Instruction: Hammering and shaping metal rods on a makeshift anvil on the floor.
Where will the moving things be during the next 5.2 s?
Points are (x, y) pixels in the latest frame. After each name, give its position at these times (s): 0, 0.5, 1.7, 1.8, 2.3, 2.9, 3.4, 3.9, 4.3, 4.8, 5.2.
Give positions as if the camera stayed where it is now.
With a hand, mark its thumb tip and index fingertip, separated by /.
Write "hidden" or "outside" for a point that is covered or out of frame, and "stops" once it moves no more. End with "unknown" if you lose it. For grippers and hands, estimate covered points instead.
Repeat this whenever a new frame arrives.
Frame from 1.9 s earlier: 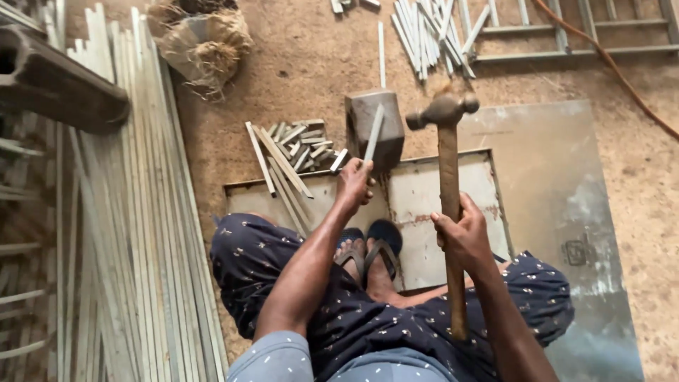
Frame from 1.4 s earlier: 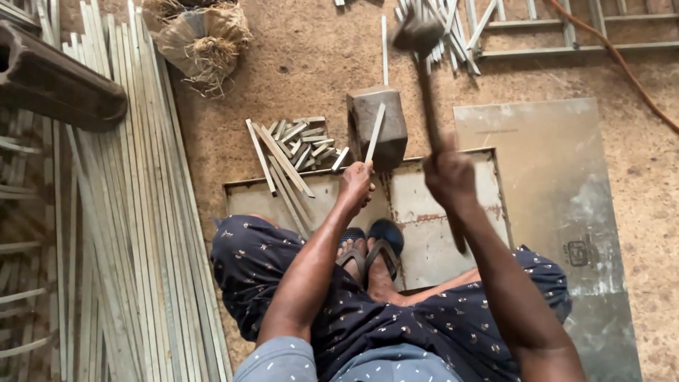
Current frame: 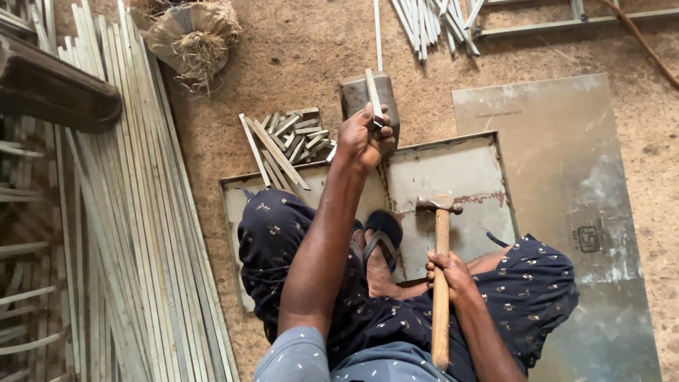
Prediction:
ball-peen hammer with wooden handle: (441, 260) (442, 260) (430, 120) (414, 147) (424, 129) (449, 252) (443, 249) (443, 262) (514, 109) (432, 129) (564, 68)
square silver metal rod: (375, 100) (369, 119) (371, 131) (364, 125) (371, 140) (342, 124) (361, 62) (360, 136) (365, 134) stops
left hand: (364, 103)/(382, 107) (372, 151)/(368, 152) (369, 160)/(373, 175) (366, 158)/(372, 168) (366, 172)/(370, 187) (327, 142)/(323, 134) (369, 68)/(369, 71) (357, 148)/(361, 163) (363, 145)/(368, 162) (369, 144)/(373, 161) (362, 148)/(365, 158)
right hand: (430, 253)/(433, 253) (428, 256)/(433, 254) (428, 157)/(440, 145) (419, 174)/(429, 155) (426, 151)/(435, 141) (438, 254)/(440, 253) (433, 262)/(434, 263) (430, 251)/(433, 251) (469, 168)/(488, 147) (424, 167)/(435, 144) (506, 67)/(532, 46)

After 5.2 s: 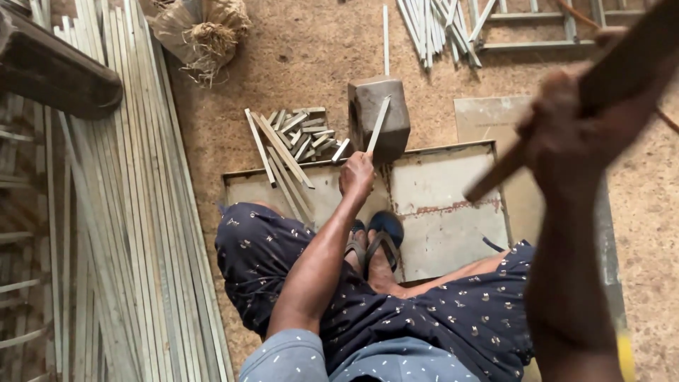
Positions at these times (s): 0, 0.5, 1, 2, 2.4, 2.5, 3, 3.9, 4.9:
ball-peen hammer with wooden handle: (594, 90) (477, 126) (432, 158) (495, 160) (589, 124) (551, 123) (495, 139) (456, 171) (570, 76)
square silver metal rod: (375, 137) (374, 136) (375, 143) (373, 127) (362, 119) (360, 118) (362, 123) (353, 122) (375, 127)
left hand: (369, 150)/(370, 160) (368, 151)/(368, 158) (371, 154)/(368, 161) (365, 135)/(357, 139) (337, 123)/(339, 125) (335, 126)/(338, 128) (336, 130)/(337, 133) (326, 127)/(326, 131) (376, 144)/(380, 148)
right hand: (536, 85)/(564, 67) (459, 146)/(468, 126) (436, 180)/(442, 164) (477, 189)/(483, 176) (521, 183)/(538, 168) (495, 178)/(510, 164) (468, 181)/(476, 168) (445, 186)/(453, 174) (501, 139)/(528, 131)

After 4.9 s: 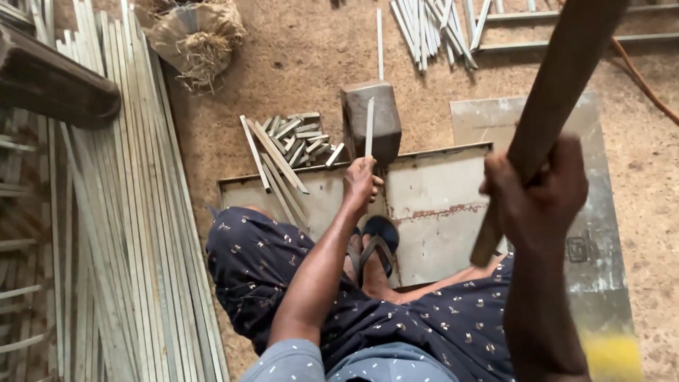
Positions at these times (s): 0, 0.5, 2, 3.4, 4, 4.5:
ball-peen hammer with wooden handle: (552, 95) (435, 200) (438, 274) (443, 155) (454, 140) (442, 165)
square silver metal rod: (369, 139) (379, 138) (386, 110) (389, 138) (385, 138) (390, 154)
left hand: (370, 157)/(374, 160) (379, 154)/(375, 167) (382, 124)/(395, 132) (387, 160)/(392, 171) (385, 167)/(387, 183) (386, 183)/(388, 197)
right hand: (487, 156)/(513, 149) (428, 229)/(436, 214) (428, 268)/(431, 268) (442, 180)/(444, 169) (450, 175)/(458, 164) (442, 192)/(452, 177)

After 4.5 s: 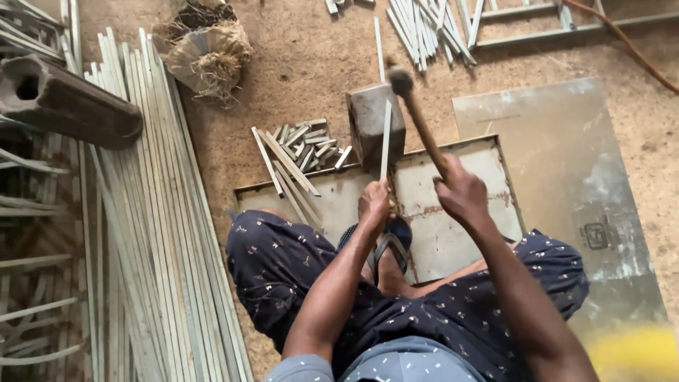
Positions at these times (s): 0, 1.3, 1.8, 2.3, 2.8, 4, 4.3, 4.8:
ball-peen hammer with wooden handle: (433, 151) (459, 261) (460, 261) (461, 260) (459, 263) (435, 134) (431, 119) (455, 259)
square silver metal rod: (385, 146) (378, 135) (381, 135) (389, 110) (388, 119) (379, 136) (381, 136) (391, 142)
left hand: (383, 174)/(387, 188) (380, 148)/(384, 155) (385, 160)/(380, 151) (383, 119)/(397, 116) (382, 132)/(395, 128) (380, 154)/(385, 167) (382, 158)/(385, 172) (409, 173)/(400, 163)
right hand: (435, 176)/(444, 161) (448, 255)/(449, 258) (449, 254)/(450, 254) (450, 254)/(452, 255) (448, 257)/(448, 253) (434, 168)/(439, 153) (435, 144)/(445, 131) (446, 256)/(446, 253)

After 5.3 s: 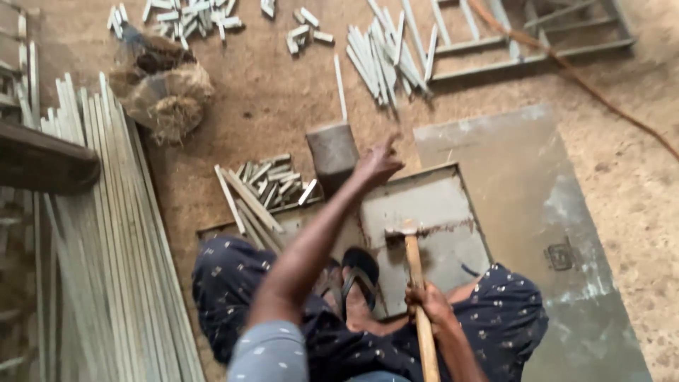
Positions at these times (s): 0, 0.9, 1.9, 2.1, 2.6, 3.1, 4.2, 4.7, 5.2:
ball-peen hammer with wooden handle: (417, 286) (419, 262) (421, 271) (419, 282) (422, 289) (459, 138) (396, 187) (397, 203) (421, 172)
square silver metal rod: (229, 199) (229, 199) (206, 154) (255, 93) (324, 175) stops
left hand: (397, 164)/(393, 133) (246, 218)/(237, 220) (230, 194)/(228, 180) (264, 149)/(266, 145) (320, 190)/(317, 194) (316, 192)/(315, 186) (321, 185)/(322, 196) (322, 183)/(320, 190) (323, 186)/(315, 188)
right hand: (407, 290)/(409, 285) (416, 271)/(415, 267) (414, 275)/(413, 271) (410, 279)/(411, 279) (409, 287)/(414, 283) (420, 190)/(440, 172) (396, 204)/(406, 189) (391, 226)/(399, 209) (408, 213)/(420, 199)

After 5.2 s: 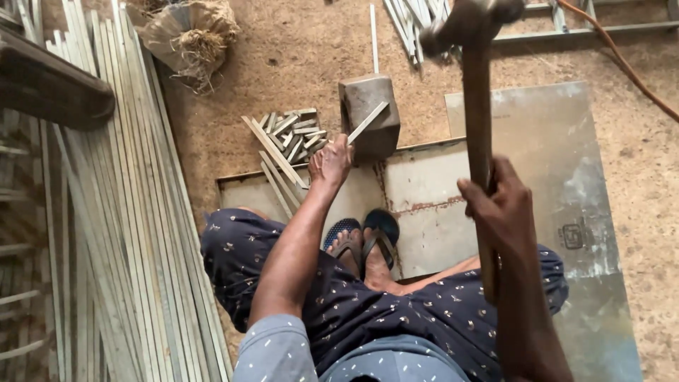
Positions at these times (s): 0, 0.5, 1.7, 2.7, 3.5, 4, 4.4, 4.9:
ball-peen hammer with wooden handle: (480, 138) (445, 217) (467, 163) (481, 189) (463, 262) (471, 217) (431, 137) (415, 152)
square silver metal rod: (354, 134) (356, 130) (361, 133) (356, 131) (350, 123) (365, 138) stops
left hand: (351, 144)/(343, 144) (350, 141)/(341, 140) (336, 140)/(339, 136) (329, 140)/(332, 137) (332, 128)/(328, 137) (364, 152)/(365, 160) stops
right hand: (458, 180)/(471, 167) (428, 226)/(435, 219) (452, 185)/(458, 171) (471, 199)/(471, 192) (452, 258)/(452, 250) (460, 250)/(462, 225) (431, 172)/(442, 157) (419, 181)/(428, 161)

